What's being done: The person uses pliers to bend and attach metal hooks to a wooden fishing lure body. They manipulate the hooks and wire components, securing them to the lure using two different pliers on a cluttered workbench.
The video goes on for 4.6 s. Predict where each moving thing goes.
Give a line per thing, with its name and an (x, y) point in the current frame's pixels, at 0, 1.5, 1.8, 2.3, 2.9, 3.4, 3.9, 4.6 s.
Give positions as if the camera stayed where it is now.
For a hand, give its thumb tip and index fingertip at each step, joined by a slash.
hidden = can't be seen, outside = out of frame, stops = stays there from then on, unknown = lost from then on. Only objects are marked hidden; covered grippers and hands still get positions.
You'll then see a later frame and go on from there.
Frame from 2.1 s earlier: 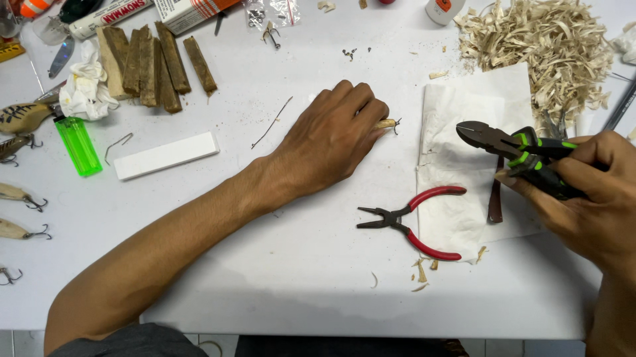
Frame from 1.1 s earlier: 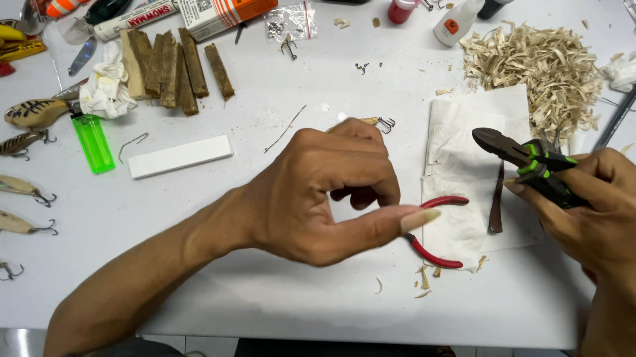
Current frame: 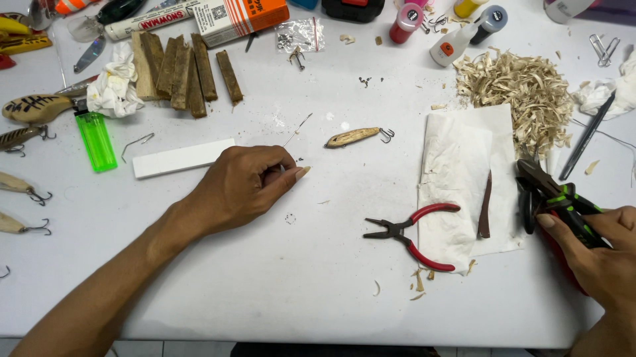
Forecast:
left hand: (301, 174)/(285, 183) (290, 165)/(282, 169) (288, 162)/(282, 168) (286, 157)/(284, 164) (276, 150)/(275, 151) (273, 154)/(270, 158) (274, 157)/(272, 161) (273, 158)/(270, 164)
right hand: (550, 214)/(571, 222) (560, 220)/(589, 224) (561, 218)/(589, 215) (597, 218)/(605, 218) (522, 132)/(531, 134) (388, 82)/(378, 73) (376, 81)/(370, 69) (388, 69)/(380, 69)

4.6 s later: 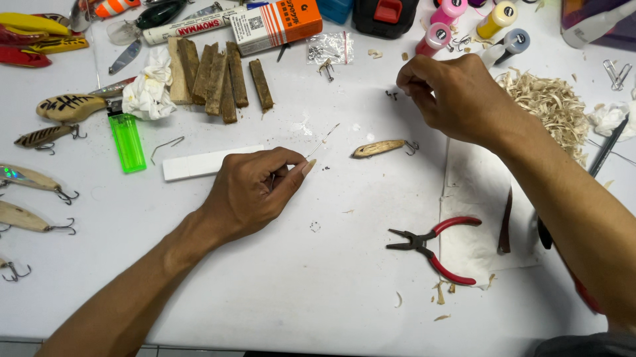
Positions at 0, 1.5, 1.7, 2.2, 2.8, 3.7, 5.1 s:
metal treble hook: (327, 69) (440, 177) (438, 196) (450, 216) (429, 217) (440, 223) (436, 225)
left hand: (306, 166)/(301, 171) (319, 173)/(313, 177) (358, 192)/(355, 183) (436, 228)/(438, 213) (417, 222)/(418, 220) (419, 233)/(425, 202) (419, 228)/(422, 204)
right hand: (414, 85)/(407, 84) (457, 182)/(448, 172) (452, 200)/(450, 188) (451, 222)/(451, 207) (439, 226)/(433, 210) (442, 224)/(442, 209) (444, 230)/(446, 219)

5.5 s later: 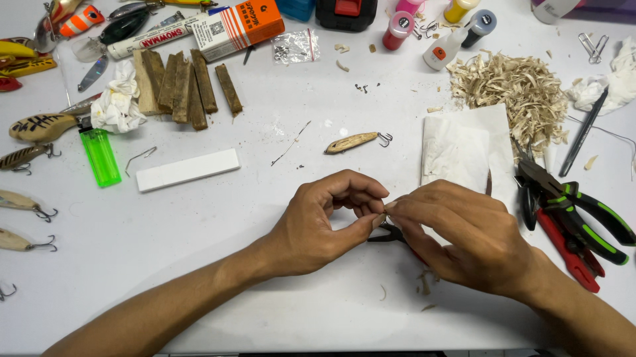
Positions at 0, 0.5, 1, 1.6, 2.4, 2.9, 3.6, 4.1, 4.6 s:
green and black cutting pliers: (563, 197) (563, 197) (563, 197) (563, 197) (592, 193) (626, 177) (632, 174) stops
black split-ring pliers: (525, 181) (525, 181) (525, 181) (525, 181) (525, 181) (525, 181) (533, 177) (558, 173) (472, 262)
left hand: (379, 219)/(385, 197) (382, 220)/(383, 193) (382, 215)/(379, 193) (378, 209)/(375, 188) (375, 207)/(371, 187) (374, 206)/(368, 188) stops
right hand: (397, 220)/(395, 211) (404, 208)/(408, 201) (400, 207)/(408, 201) (561, 172)/(570, 156) (585, 213)/(602, 176) (609, 190)/outside (517, 219)/(558, 170) (532, 212)/(570, 166) (458, 220)/(428, 234)

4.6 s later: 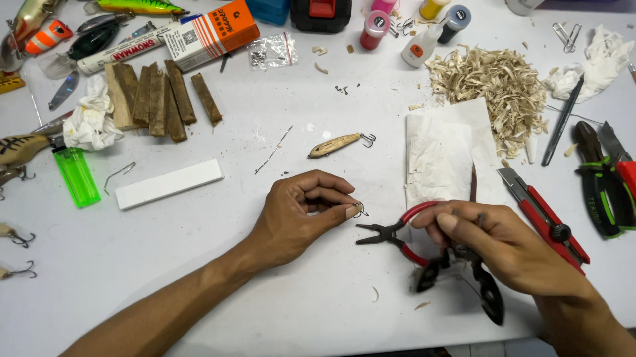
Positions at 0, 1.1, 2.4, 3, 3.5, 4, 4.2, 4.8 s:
black split-ring pliers: (459, 258) (397, 273) (455, 239) (444, 213) (451, 235) (428, 242) (411, 238) (391, 235)
left hand: (357, 210)/(352, 194) (352, 201)/(347, 175) (354, 203)/(350, 178) (353, 204)/(350, 179) (354, 204)/(350, 179) (354, 205)/(350, 180) (352, 199)/(348, 178) (355, 205)/(352, 186)
right hand: (443, 217)/(415, 233) (381, 271)/(385, 254) (420, 230)/(406, 234) (428, 264)/(399, 209) (450, 257)/(418, 238) (423, 255)/(380, 236) (419, 239)/(371, 249) (399, 244)/(371, 264)

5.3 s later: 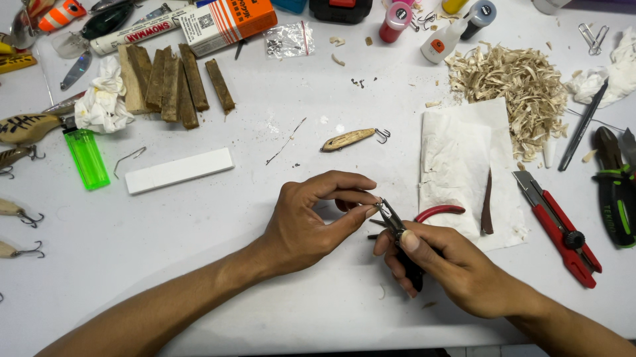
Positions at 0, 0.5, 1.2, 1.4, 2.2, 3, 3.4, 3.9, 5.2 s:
metal treble hook: (379, 203) (377, 207) (376, 211) (376, 211) (376, 215) (375, 216) (379, 216) (393, 201) (420, 197)
black split-ring pliers: (397, 228) (396, 229) (395, 233) (395, 233) (394, 234) (394, 235) (398, 233) (417, 224) (442, 221)
left hand: (371, 209)/(373, 186) (371, 212)/(376, 187) (371, 217)/(378, 193) (371, 216)/(378, 194) (370, 218)/(379, 190) (365, 218)/(378, 189) (372, 219)/(379, 191) (344, 165)/(349, 151) (350, 155)/(349, 151)
right hand: (405, 235)/(378, 260) (402, 240)/(378, 258) (400, 246)/(380, 260) (401, 245)/(382, 262) (398, 247)/(388, 267) (393, 248)/(400, 270) (398, 245)/(402, 267) (416, 236)/(417, 263) (441, 236)/(456, 265)

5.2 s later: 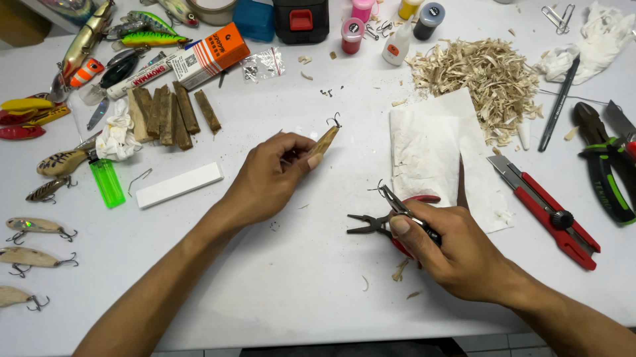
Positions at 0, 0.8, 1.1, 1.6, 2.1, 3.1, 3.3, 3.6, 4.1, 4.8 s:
small carved wooden lure: (322, 147) (311, 210) (311, 209) (313, 212) stops
metal treble hook: (378, 187) (339, 204) (338, 213) stops
black split-ring pliers: (399, 207) (361, 223) (359, 232) (355, 233) stops
left hand: (316, 157)/(319, 154) (315, 229)/(318, 218) (314, 230)/(316, 216) (319, 231)/(317, 217) (318, 231)/(315, 220) (319, 232)/(316, 220) (319, 232)/(314, 223) (315, 228)/(312, 218) stops
right hand: (397, 221)/(419, 249) (357, 235)/(380, 259) (355, 241)/(366, 256) (351, 244)/(366, 257) (351, 243)/(369, 257) (349, 243)/(363, 256) (350, 244)/(364, 259) stops

